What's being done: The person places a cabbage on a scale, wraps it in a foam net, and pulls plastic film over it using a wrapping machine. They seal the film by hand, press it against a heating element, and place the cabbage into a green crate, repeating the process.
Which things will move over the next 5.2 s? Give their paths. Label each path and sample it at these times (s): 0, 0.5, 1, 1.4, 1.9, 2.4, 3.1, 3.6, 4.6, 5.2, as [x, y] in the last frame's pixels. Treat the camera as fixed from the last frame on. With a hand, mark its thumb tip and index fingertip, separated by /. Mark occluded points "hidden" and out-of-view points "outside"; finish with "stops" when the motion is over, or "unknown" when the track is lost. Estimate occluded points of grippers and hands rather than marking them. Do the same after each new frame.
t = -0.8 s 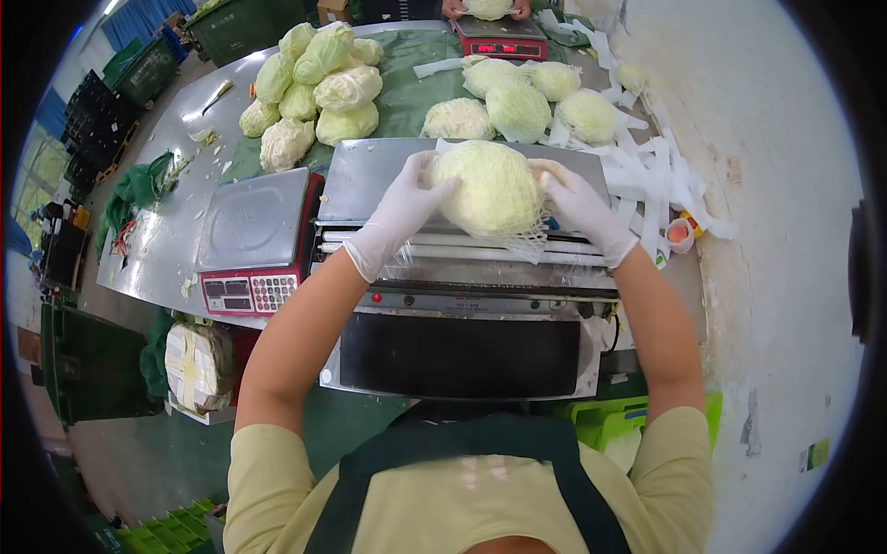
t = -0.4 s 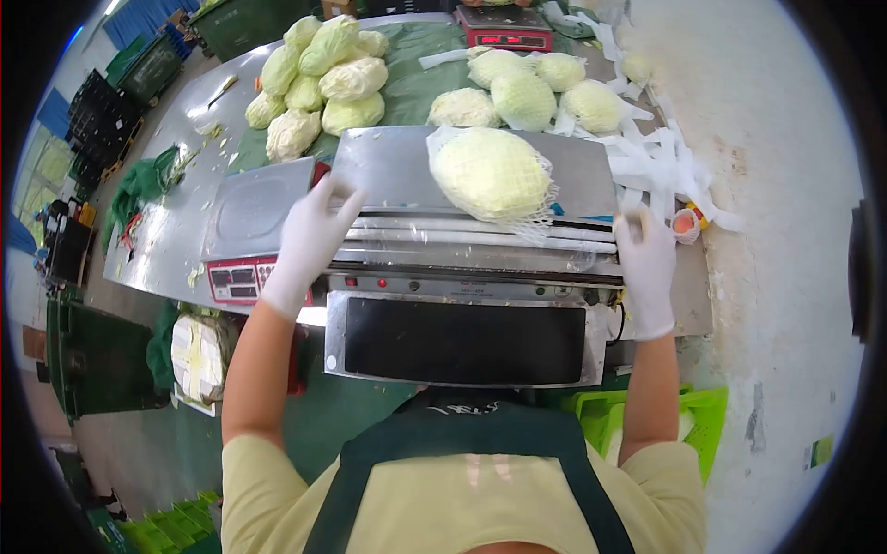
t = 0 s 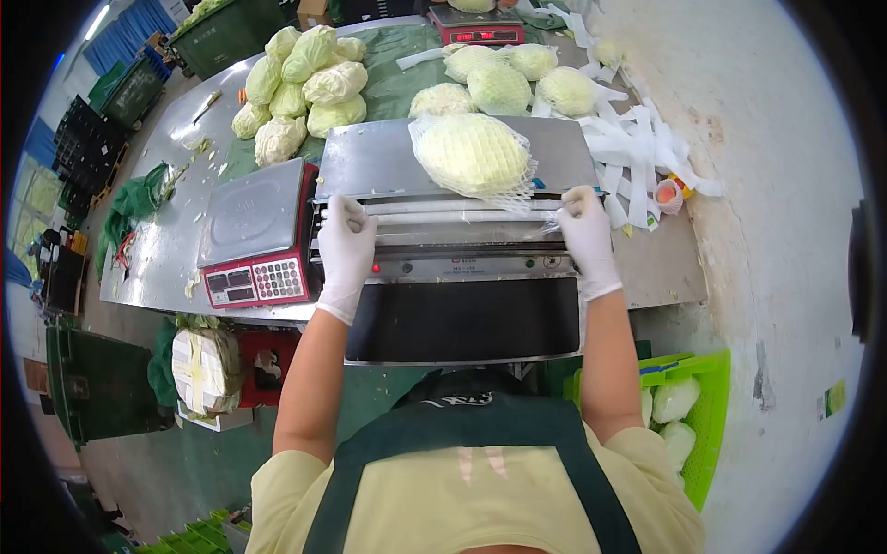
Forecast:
cabbage in white foam net: [473, 155] [473, 155] [470, 158] [467, 153] [487, 263] [479, 356] [465, 373] [469, 383] [455, 405] [450, 460]
clear plastic film sheet: [467, 222] [456, 182] [471, 141] [468, 143] [485, 232] [488, 329] [465, 353] [472, 362] [456, 385] [441, 439]
left hand: [374, 222]/[355, 215] [280, 159]/[298, 167] [435, 145]/[439, 111] [447, 176]/[438, 109] [454, 265]/[442, 214] [437, 311]/[464, 344] [384, 388]/[386, 399] [421, 374]/[429, 364] [443, 395]/[445, 370] [434, 430]/[456, 434]
right hand: [559, 213]/[567, 206] [712, 233]/[698, 218] [518, 138]/[511, 114] [506, 176]/[506, 116] [536, 271]/[541, 214] [564, 358]/[563, 344] [578, 353]/[579, 343] [554, 363]/[566, 360] [464, 382]/[445, 377] [462, 423]/[457, 419]

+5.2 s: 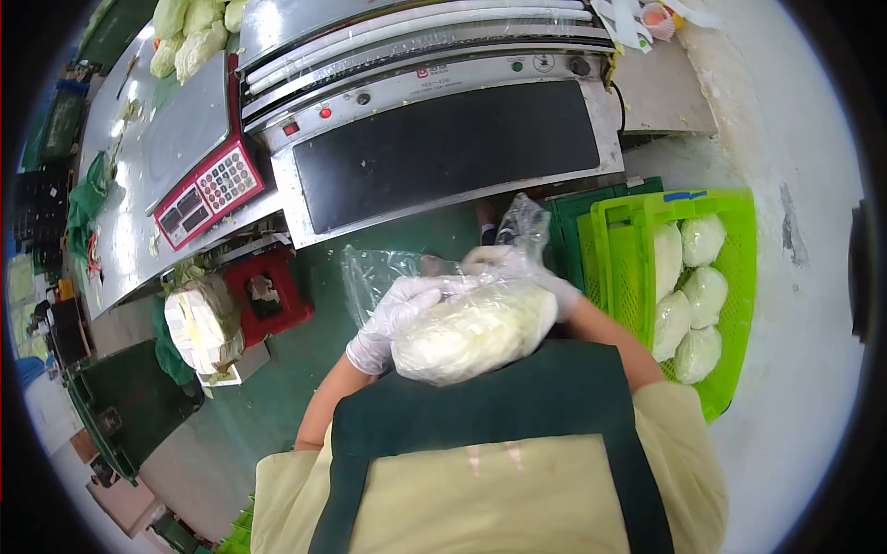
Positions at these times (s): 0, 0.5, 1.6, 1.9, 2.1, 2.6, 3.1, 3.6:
cabbage in white foam net: [474, 331] [534, 361] [689, 388] [673, 403] [685, 393] [665, 395] [668, 399] [676, 395]
clear plastic film sheet: [457, 305] [535, 359] [689, 388] [673, 403] [685, 393] [665, 395] [668, 399] [676, 395]
left hand: [444, 291]/[475, 292] [514, 315]/[526, 311] [712, 380]/[721, 344] [684, 367]/[687, 336] [680, 358]/[680, 327] [674, 341]/[675, 319] [694, 306]/[703, 298] [661, 317]/[667, 304]
right hand: [479, 277]/[470, 275] [609, 369]/[558, 312] [702, 408]/[701, 392] [685, 410]/[689, 404] [675, 406]/[694, 400] [672, 403]/[685, 396] [678, 376]/[695, 363] [652, 359]/[674, 328]

